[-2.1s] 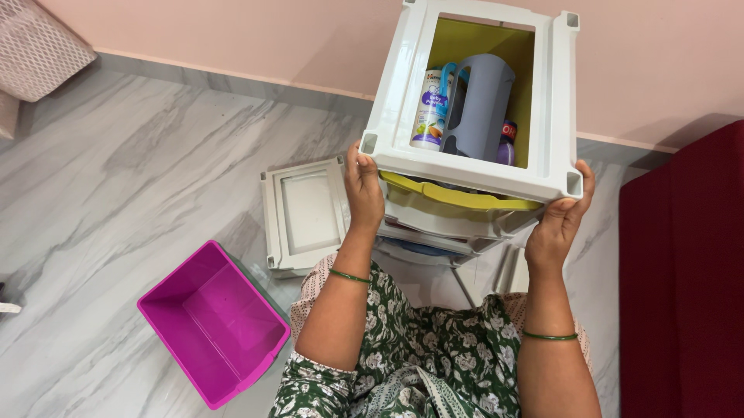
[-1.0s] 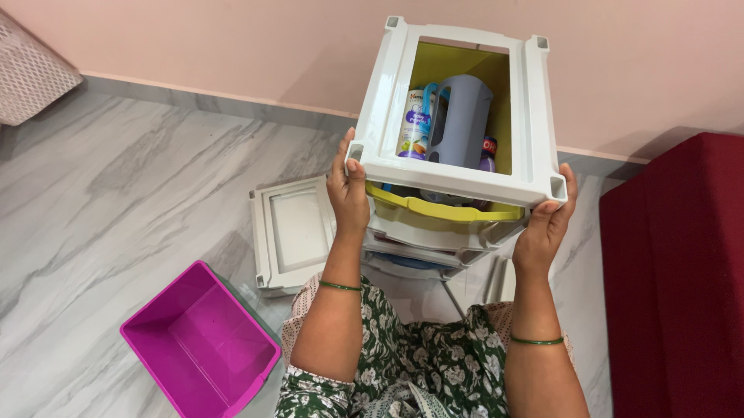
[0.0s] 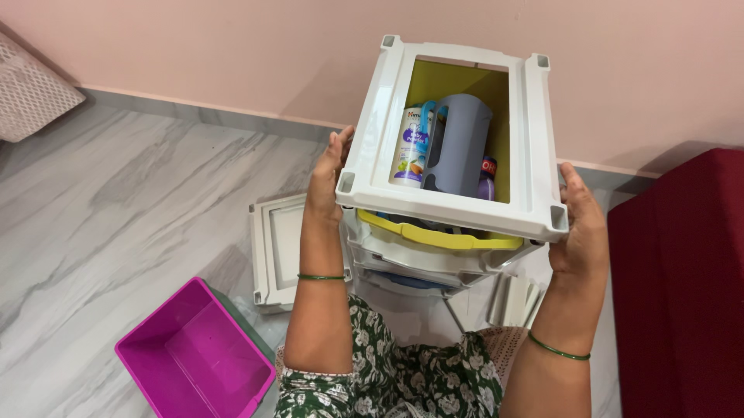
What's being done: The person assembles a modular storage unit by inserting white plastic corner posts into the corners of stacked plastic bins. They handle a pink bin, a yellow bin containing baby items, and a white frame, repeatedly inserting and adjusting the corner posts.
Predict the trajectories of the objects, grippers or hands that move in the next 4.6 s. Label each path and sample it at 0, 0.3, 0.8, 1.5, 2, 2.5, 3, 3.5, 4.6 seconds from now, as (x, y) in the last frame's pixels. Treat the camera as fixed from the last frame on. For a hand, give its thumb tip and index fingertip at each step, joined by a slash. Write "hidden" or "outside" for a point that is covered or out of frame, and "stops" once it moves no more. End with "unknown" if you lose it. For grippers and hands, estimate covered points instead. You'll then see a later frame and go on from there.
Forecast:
white plastic frame: (457, 132) (459, 128) (462, 127) (467, 120) (469, 119) (476, 109) (478, 109) (472, 114) (464, 104)
left hand: (332, 135)/(354, 129) (341, 148)/(361, 122) (354, 153)/(359, 117) (354, 138)/(353, 109) (355, 137)/(353, 102) (352, 128)/(353, 99) (351, 129)/(354, 100) (353, 136)/(356, 101) (347, 115)/(353, 75)
right hand: (574, 181)/(558, 165) (586, 181)/(554, 164) (594, 185)/(560, 164) (616, 179)/(573, 158) (596, 175)/(588, 148) (623, 177)/(605, 140) (640, 174)/(618, 141) (629, 174)/(597, 174) (594, 186)/(599, 169)

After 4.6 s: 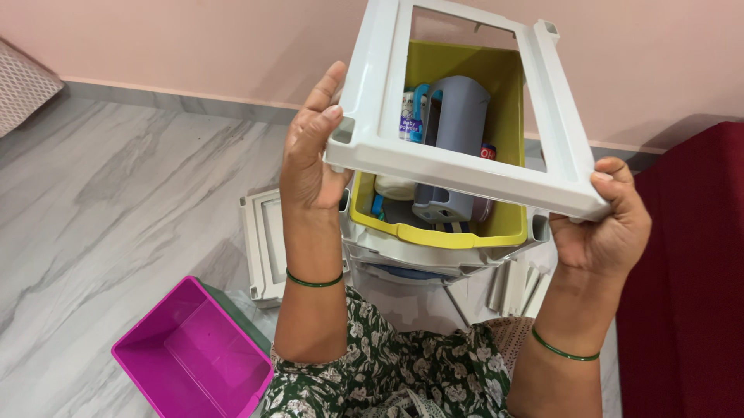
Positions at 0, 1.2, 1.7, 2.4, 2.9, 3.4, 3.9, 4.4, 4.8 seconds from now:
white plastic frame: (463, 95) (459, 93) (406, 98) (296, 148) (230, 189) (241, 200) (278, 211) (308, 222) (315, 229)
left hand: (336, 113)/(342, 67) (312, 125)/(326, 74) (275, 151)/(278, 95) (177, 228)/(174, 194) (146, 289)/(129, 257) (199, 296)/(177, 272) (239, 284)/(222, 266) (269, 277)/(260, 262) (277, 278)/(269, 265)
right hand: (604, 179)/(609, 160) (597, 177)/(600, 157) (546, 181)/(553, 159) (434, 205)/(437, 192) (347, 242)/(347, 230) (323, 258)/(319, 233) (341, 263)/(349, 225) (359, 266)/(372, 244) (358, 270)/(374, 250)

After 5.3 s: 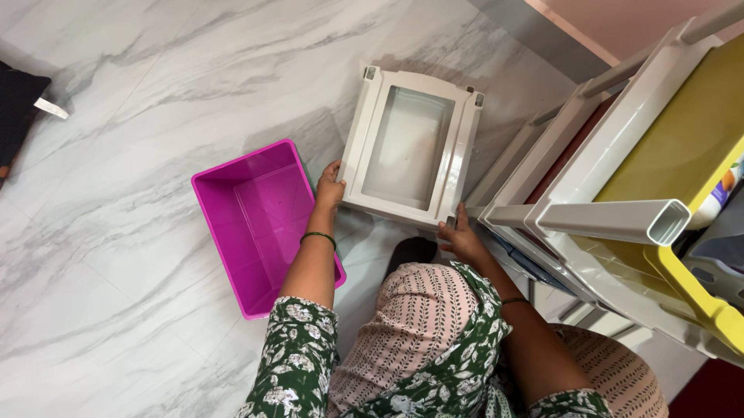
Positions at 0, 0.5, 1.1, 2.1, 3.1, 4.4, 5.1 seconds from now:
white plastic frame: (410, 149) (412, 147) (407, 156) (455, 239) stops
yellow bin with baby items: (686, 192) (686, 192) (686, 192) (686, 192) (710, 148) (707, 121) (725, 132)
left hand: (345, 181)/(340, 161) (346, 182)/(341, 161) (370, 170)/(357, 150) (604, 254)/(587, 229) (597, 236)/(595, 239) (552, 175)/(552, 178) (657, 193)/(605, 152)
right hand: (441, 224)/(463, 207) (440, 227)/(458, 211) (442, 224)/(454, 198) (681, 324)/(671, 302) (731, 340)/(702, 321) (686, 288)/(615, 243) outside

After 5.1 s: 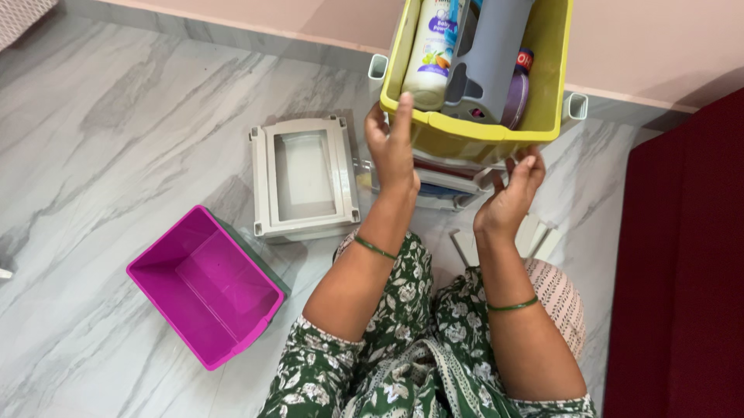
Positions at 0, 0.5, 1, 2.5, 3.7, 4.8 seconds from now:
yellow bin with baby items: (479, 64) (480, 69) (476, 78) (467, 99) (468, 116) (469, 168)
left hand: (404, 101)/(387, 96) (423, 111)/(385, 90) (407, 113)/(387, 101) (402, 155)/(388, 117) (399, 169)/(388, 126) (390, 225)/(383, 175)
right hand: (533, 163)/(534, 147) (524, 154)/(550, 131) (521, 150)/(561, 135) (484, 200)/(508, 180) (493, 215)/(515, 198) (503, 277)/(529, 255)

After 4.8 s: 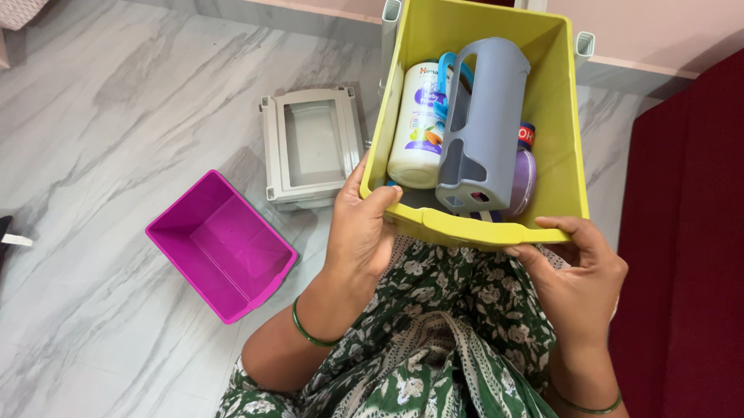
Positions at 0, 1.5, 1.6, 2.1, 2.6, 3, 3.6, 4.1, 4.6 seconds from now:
yellow bin with baby items: (479, 125) (278, 238) (239, 239) (146, 251) (153, 253) (171, 257) (206, 264) (212, 258) (202, 274)
left hand: (398, 190)/(391, 141) (257, 304)/(240, 257) (237, 311)/(215, 265) (182, 328)/(150, 292) (188, 327)/(159, 304) (207, 329)/(178, 309) (229, 331)/(204, 313) (236, 321)/(222, 314) (266, 258)/(246, 245)
right hand: (512, 240)/(538, 218) (400, 301)/(412, 268) (374, 297)/(381, 265) (275, 288)/(273, 263) (266, 280)/(261, 263) (278, 281)/(272, 270) (303, 281)/(288, 266) (306, 285)/(292, 264) (269, 260)/(257, 238)

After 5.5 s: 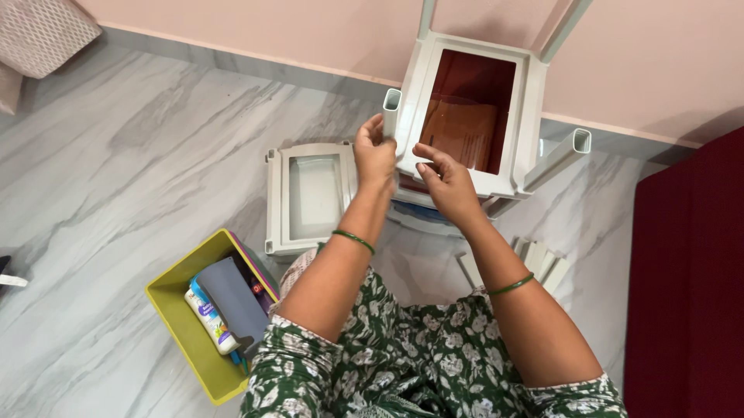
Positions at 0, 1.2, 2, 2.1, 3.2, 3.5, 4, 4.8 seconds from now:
white plastic corner post: (391, 118) (407, 131) (414, 137) stops
left hand: (395, 138)/(383, 114) (412, 159)/(413, 138) (419, 180)/(420, 144) stops
right hand: (419, 166)/(416, 147) (406, 174)/(412, 142) (402, 155)/(407, 134) (402, 152)/(406, 135) stops

